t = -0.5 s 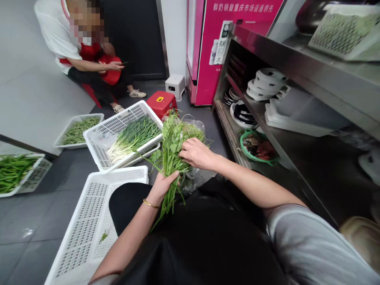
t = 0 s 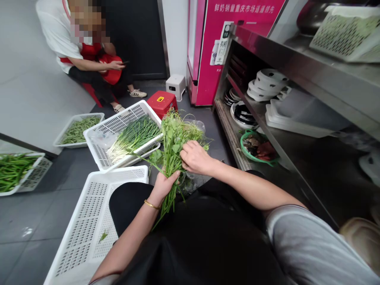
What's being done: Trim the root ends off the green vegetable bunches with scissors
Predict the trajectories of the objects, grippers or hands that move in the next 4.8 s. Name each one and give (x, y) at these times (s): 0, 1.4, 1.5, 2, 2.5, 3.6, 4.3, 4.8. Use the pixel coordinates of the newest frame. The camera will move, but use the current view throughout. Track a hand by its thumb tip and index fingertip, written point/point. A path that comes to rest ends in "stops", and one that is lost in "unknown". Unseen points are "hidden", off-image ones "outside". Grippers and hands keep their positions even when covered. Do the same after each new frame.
bunch of leafy green vegetables: (173, 154) (171, 154) (171, 154) (168, 154) (173, 154) (173, 157) (170, 150) (172, 144)
left hand: (181, 172)/(176, 169) (180, 171)/(175, 170) (181, 174)/(175, 171) (181, 174)/(175, 173) (185, 177)/(179, 172) (181, 178)/(174, 174) (177, 165)/(178, 161) (181, 157)/(182, 158)
right hand: (183, 159)/(185, 158) (185, 154)/(187, 155) (181, 156)/(185, 156) (178, 160)/(179, 160) (190, 162)/(193, 156) (272, 107)/(274, 113) (169, 94)/(172, 107) (165, 45)/(165, 71)

